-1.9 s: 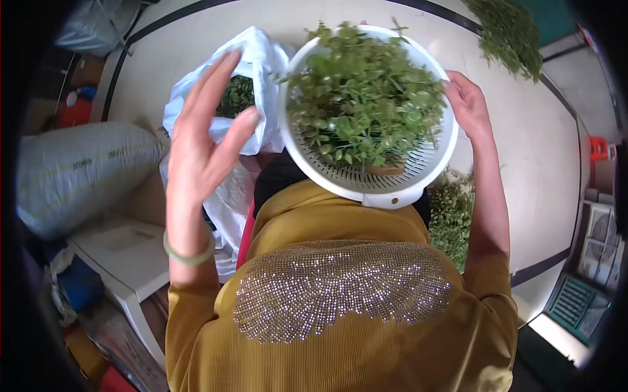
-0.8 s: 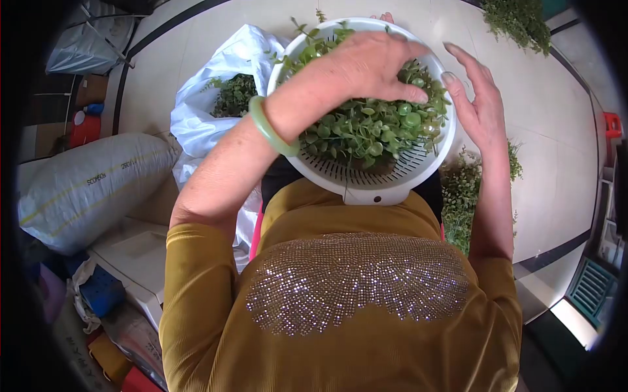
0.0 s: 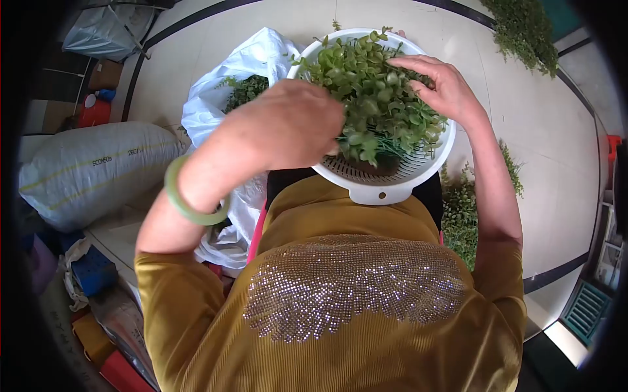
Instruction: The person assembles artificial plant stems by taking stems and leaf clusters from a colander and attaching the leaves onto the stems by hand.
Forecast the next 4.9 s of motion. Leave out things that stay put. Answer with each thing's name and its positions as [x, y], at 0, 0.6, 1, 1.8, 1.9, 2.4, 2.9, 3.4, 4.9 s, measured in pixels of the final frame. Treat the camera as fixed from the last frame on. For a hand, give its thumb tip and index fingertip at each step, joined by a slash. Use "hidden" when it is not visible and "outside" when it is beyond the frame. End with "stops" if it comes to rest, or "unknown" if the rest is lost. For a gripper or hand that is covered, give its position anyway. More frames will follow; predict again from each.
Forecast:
thin green plastic stem: hidden [319, 89] [287, 82] [349, 106] [351, 101] [367, 103] [360, 82] [322, 76] [362, 107]
green leaf sprig: hidden hidden [401, 93] [471, 92] [473, 94] [445, 88] [435, 83] [435, 83] hidden
left hand: [330, 144]/[320, 136] [299, 112]/[315, 104] [272, 103]/[286, 95] [323, 113]/[330, 104] [331, 109]/[338, 97] [371, 112]/[375, 112] [366, 92]/[359, 95] [330, 85]/[324, 95] [352, 106]/[350, 102]
right hand: [419, 83]/[395, 60] [422, 105]/[417, 84] [417, 131]/[421, 130] [451, 110]/[448, 89] [450, 110]/[448, 90] [416, 106]/[415, 87] [449, 100]/[452, 87] [392, 143]/[395, 140] [454, 134]/[454, 125]

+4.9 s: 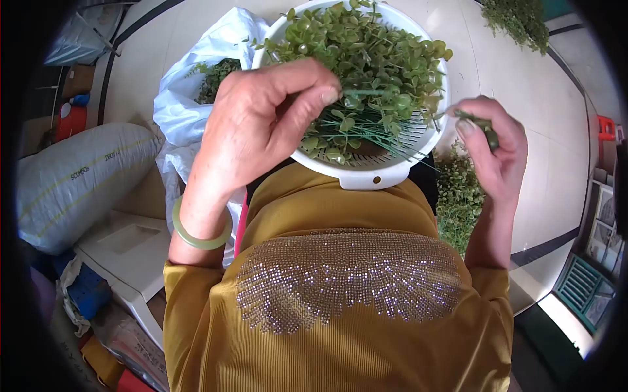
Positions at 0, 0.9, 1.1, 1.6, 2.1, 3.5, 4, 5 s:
thin green plastic stem: [345, 93] [333, 105] [324, 125] [339, 139] [344, 140] [344, 133] [351, 141] [285, 72]
green leaf sprig: [478, 125] [429, 121] [406, 120] [393, 130] [380, 141] [383, 133] [363, 140] outside
left hand: [333, 93]/[329, 87] [312, 107]/[321, 102] [309, 138]/[314, 122] [323, 148]/[313, 132] [323, 142]/[322, 134] [325, 137]/[321, 131] [334, 137]/[330, 134] [293, 78]/[315, 72]
right hand: [459, 124]/[459, 113] [419, 124]/[416, 96] [410, 121]/[394, 89] [399, 130]/[382, 101] [393, 136]/[378, 113] [387, 136]/[376, 112] [373, 141]/[369, 127] [405, 125]/[397, 121]

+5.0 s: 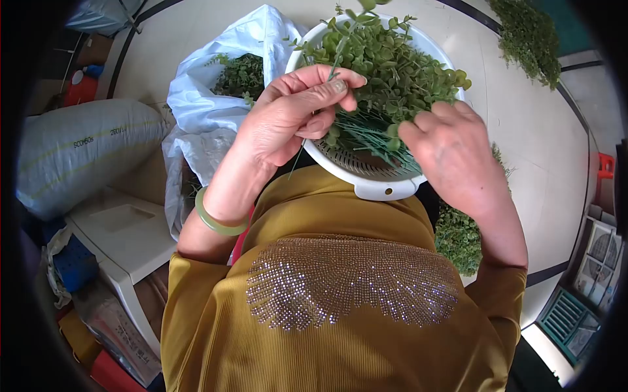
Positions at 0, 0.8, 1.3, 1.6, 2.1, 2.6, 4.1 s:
thin green plastic stem: [331, 76] [353, 79] [368, 66] [371, 45] [412, 99] [420, 101] [419, 125]
green leaf sprig: [361, 10] outside outside outside [553, 87] [556, 95] [537, 100]
green leaf sprig: [396, 135] [434, 106] [432, 117] [453, 137] [450, 180] [444, 182] [447, 170]
left hand: [338, 83]/[357, 82] [399, 94]/[399, 91] [415, 72]/[418, 73] [354, 56]/[376, 57] [391, 97]/[400, 90] [399, 105]/[408, 97] [406, 125]/[397, 136]
right hand: [426, 143]/[421, 139] [459, 137]/[473, 77] [430, 103]/[431, 87] [448, 114]/[451, 95] [453, 125]/[427, 108] [435, 121]/[433, 100] [424, 136]/[434, 120]

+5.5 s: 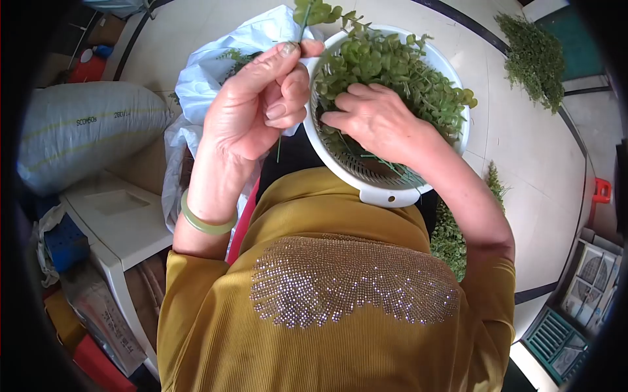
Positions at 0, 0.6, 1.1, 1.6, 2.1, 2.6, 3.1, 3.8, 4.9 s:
thin green plastic stem: [300, 37] [352, 59] [374, 52] [396, 76] [417, 91] [435, 90] [448, 121] [446, 114] [435, 112]
green leaf sprig: hidden outside outside outside [538, 54] [564, 65] [564, 137] [563, 123] [532, 120]
green leaf sprig: [334, 14] [358, 28] [371, 18] [429, 31] [479, 50] [515, 73] [498, 87] [493, 85] [473, 80]
green leaf sprig: hidden [419, 78] [487, 131] [483, 136] [455, 137] [454, 154] [448, 160] [450, 155] [464, 134]
left hand: [287, 47]/[320, 50] [363, 72]/[376, 74] [382, 57]/[401, 68] [422, 87]/[429, 85] [438, 117]/[441, 110] [416, 87]/[424, 82] [434, 126]/[428, 116] [434, 118]/[428, 112] [419, 110]/[417, 103]
right hand: [351, 124]/[331, 117] [428, 82]/[432, 65] [486, 128]/[483, 100] [488, 144]/[489, 105] [452, 133]/[458, 105] [460, 131]/[460, 115] [452, 134]/[457, 120] [450, 131]/[452, 120] [438, 123]/[440, 117]

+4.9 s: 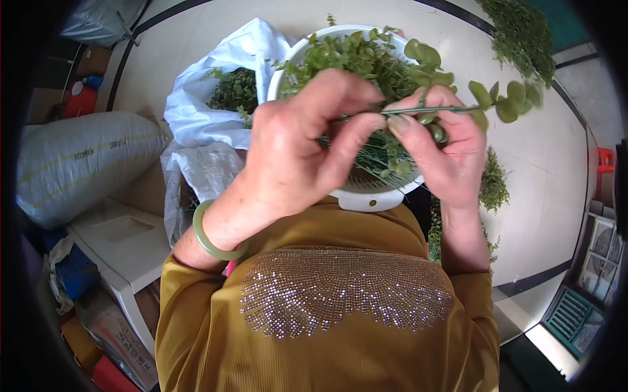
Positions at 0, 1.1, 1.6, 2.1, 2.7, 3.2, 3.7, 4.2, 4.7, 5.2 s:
thin green plastic stem: [388, 112] [297, 68] [321, 81] [347, 87] [321, 87] [338, 81] [337, 89] [336, 72] [370, 87] [375, 96]
green leaf sprig: [505, 101] hidden outside outside hidden hidden outside [483, 5] [521, 36] [530, 59]
green leaf sprig: [427, 67] hidden [401, 30] [423, 43] [383, 27] [401, 38] [419, 51] [435, 38] [516, 130] [510, 126]
green leaf sprig: [428, 129] hidden [306, 35] outside outside [325, 6] outside outside outside [409, 20]
green leaf sprig: hidden [465, 74] [454, 76] [404, 129] [427, 121] [424, 139] [402, 130] [417, 119] [424, 118] [426, 122]
left hand: [369, 113]/[364, 106] [298, 83]/[326, 74] [338, 90]/[355, 87] [377, 115]/[379, 105] [300, 63]/[347, 71] [325, 97]/[343, 97] [346, 109]/[348, 105] [316, 76]/[355, 84] [353, 106]/[352, 95] [357, 112]/[357, 104]
right hand: [395, 123]/[397, 116] [452, 93]/[451, 68] [427, 81]/[409, 51] [409, 140]/[416, 104] [392, 124]/[396, 101] [389, 124]/[390, 113] [370, 129]/[376, 103] [397, 111]/[398, 97] [391, 107]/[387, 86] [395, 115]/[389, 96]

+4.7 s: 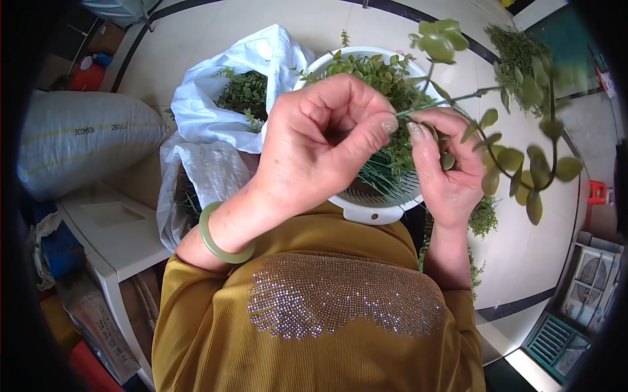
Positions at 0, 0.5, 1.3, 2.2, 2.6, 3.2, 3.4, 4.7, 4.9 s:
thin green plastic stem: [402, 114] [403, 122] [398, 121] [404, 133] [486, 177] [479, 240] hidden hidden hidden
green leaf sprig: [530, 88] [533, 107] [514, 110] [520, 152] hidden hidden hidden hidden hidden
green leaf sprig: [515, 162] [510, 159] [489, 174] [464, 175] hidden hidden hidden hidden hidden
green leaf sprig: [439, 41] [442, 61] [438, 64] [449, 90] hidden hidden hidden hidden hidden
green leaf sprig: [440, 145] [441, 148] [429, 144] [427, 146] [491, 207] hidden hidden hidden hidden
thin green plastic stem: hidden hidden hidden hidden hidden hidden hidden [350, 121] [324, 119]
left hand: [386, 127]/[386, 118] [386, 133]/[387, 125] [381, 127]/[376, 126] [377, 134]/[383, 137] [472, 179]/[471, 183] [427, 135]/[428, 126] [379, 159]/[389, 150] [338, 112]/[349, 113] [308, 112]/[315, 109]
right hand: [413, 132]/[413, 114] [415, 139]/[413, 122] [405, 131]/[405, 123] [412, 143]/[411, 121] [507, 191]/[503, 169] [480, 244]/[480, 250] [409, 274]/[410, 271] [435, 271]/[434, 274] [438, 269]/[440, 275]

